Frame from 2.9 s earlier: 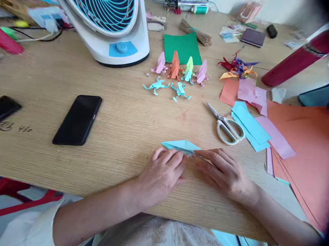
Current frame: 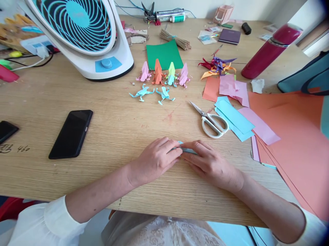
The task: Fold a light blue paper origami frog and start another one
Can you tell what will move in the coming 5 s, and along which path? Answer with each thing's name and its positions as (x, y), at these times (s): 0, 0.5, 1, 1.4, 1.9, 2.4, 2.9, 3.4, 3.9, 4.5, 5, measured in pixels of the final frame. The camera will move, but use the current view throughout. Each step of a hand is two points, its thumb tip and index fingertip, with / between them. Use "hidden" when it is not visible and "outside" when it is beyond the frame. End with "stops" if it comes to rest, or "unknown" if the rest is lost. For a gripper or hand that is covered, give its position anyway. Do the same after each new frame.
left hand: (177, 155)/(181, 153) (174, 151)/(183, 147) (186, 165)/(183, 148) (176, 156)/(184, 149) (174, 160)/(182, 151) (177, 161)/(180, 158) (179, 160)/(182, 158) (180, 159)/(181, 158) (179, 157)/(177, 160) (172, 157)/(175, 157) (173, 157)/(173, 157)
right hand: (189, 160)/(180, 157) (194, 155)/(187, 150) (193, 155)/(183, 151) (190, 161)/(181, 157) (190, 156)/(182, 152) (188, 162)/(182, 152) (190, 158)/(186, 159) (188, 159)/(184, 155) (186, 162)/(181, 160) (185, 161)/(181, 160) (184, 158)/(182, 158)

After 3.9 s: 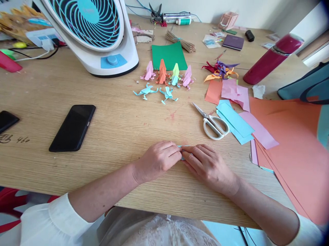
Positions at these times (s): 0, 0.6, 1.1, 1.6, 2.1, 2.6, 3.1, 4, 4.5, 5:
light blue folded origami paper: (182, 152) (180, 151) (178, 151) (177, 150) stops
left hand: (180, 156)/(178, 159) (173, 156)/(176, 156) (174, 155)/(174, 156) (170, 154)/(172, 154) (168, 152)/(169, 154) (168, 151)/(167, 154) (159, 151)/(162, 152) (165, 149)/(164, 153) (165, 149)/(164, 152) (167, 151)/(166, 152)
right hand: (186, 161)/(182, 159) (186, 160)/(181, 159) (185, 157)/(182, 158) (186, 154)/(182, 156) (186, 154)/(183, 156) (185, 157)/(182, 157) (186, 156)/(182, 158) (185, 155)/(183, 157) stops

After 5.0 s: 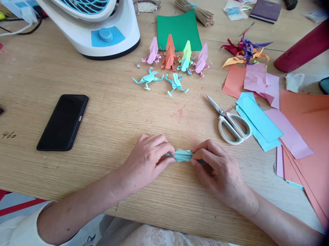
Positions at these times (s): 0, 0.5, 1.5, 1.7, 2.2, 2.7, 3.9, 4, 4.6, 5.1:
light blue folded origami paper: (183, 156) (182, 156) (182, 156) (182, 155) (181, 156) (180, 156) (193, 154) (191, 153) (193, 155) (194, 156)
left hand: (173, 156)/(171, 157) (172, 156)/(170, 157) (171, 154)/(169, 157) (176, 156)/(170, 156) (171, 156)/(170, 157) (171, 154)/(169, 159) (178, 173)/(194, 159) (179, 179)/(193, 161) (181, 183)/(193, 162) (183, 182)/(193, 161)
right hand: (194, 161)/(193, 164) (195, 159)/(194, 161) (195, 158)/(195, 159) (194, 158)/(194, 159) (196, 159)/(186, 161) (197, 161)/(184, 159) (201, 162)/(186, 163) (200, 162)/(190, 165) (204, 166)/(200, 166) (207, 165)/(203, 166)

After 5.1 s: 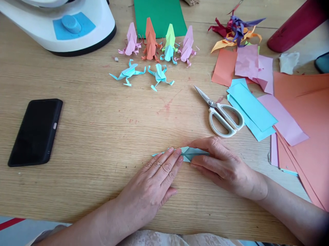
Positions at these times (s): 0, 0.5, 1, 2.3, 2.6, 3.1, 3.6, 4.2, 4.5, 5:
light blue folded origami paper: (185, 154) (185, 154) (185, 154) (186, 154) (185, 157) (185, 158) (186, 157) (181, 157) (182, 159) (181, 167)
left hand: (175, 184)/(183, 161) (175, 183)/(184, 160) (177, 186)/(184, 160) (178, 185)/(185, 159) (178, 184)/(184, 160) (178, 184)/(184, 161) (178, 185)/(186, 162) (177, 160)/(173, 153) (176, 162)/(176, 155) (176, 167)/(181, 161)
right hand: (198, 163)/(194, 165) (208, 165)/(197, 164) (206, 168)/(196, 167) (211, 170)/(200, 160) (198, 164)/(183, 156) (187, 159)/(183, 158) (188, 158)/(184, 157) (188, 158)/(183, 157) (187, 160)/(183, 160) (184, 170)/(186, 166)

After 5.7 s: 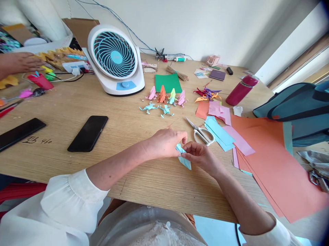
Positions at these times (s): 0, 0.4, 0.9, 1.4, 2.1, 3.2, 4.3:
light blue folded origami paper: (183, 156) (184, 158) (184, 149) (181, 151) (179, 151) (180, 156) (179, 159)
left hand: (180, 152)/(184, 145) (181, 152)/(187, 145) (186, 147)/(182, 148) (182, 149)/(180, 150) (183, 151)/(177, 151) (185, 152)/(170, 151) (180, 141)/(167, 146)
right hand: (182, 156)/(183, 154) (181, 159)/(183, 160) (182, 150)/(184, 153) (181, 154)/(180, 157) (179, 152)/(182, 159) (177, 157)/(183, 162) (177, 159)/(185, 165)

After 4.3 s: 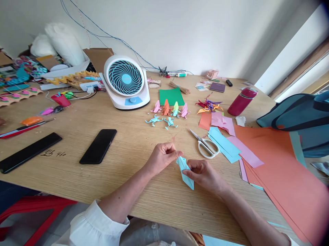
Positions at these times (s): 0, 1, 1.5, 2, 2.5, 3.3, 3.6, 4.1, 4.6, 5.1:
light blue folded origami paper: (185, 172) (186, 166) (186, 167) (184, 169) (184, 170) (187, 162) stops
left hand: (184, 153)/(172, 158) (192, 163)/(181, 164) (189, 160)/(177, 162) (183, 152)/(173, 158) (183, 150)/(173, 157) (188, 155)/(184, 156) (189, 158)/(181, 160) (188, 156)/(185, 159) (186, 157)/(183, 160) (185, 156)/(182, 160)
right hand: (182, 171)/(191, 177) (183, 167)/(190, 172) (182, 168)/(189, 173) (181, 170)/(190, 175) (182, 170)/(190, 176) (184, 164)/(191, 170) (184, 163)/(186, 167) (185, 161)/(190, 167) stops

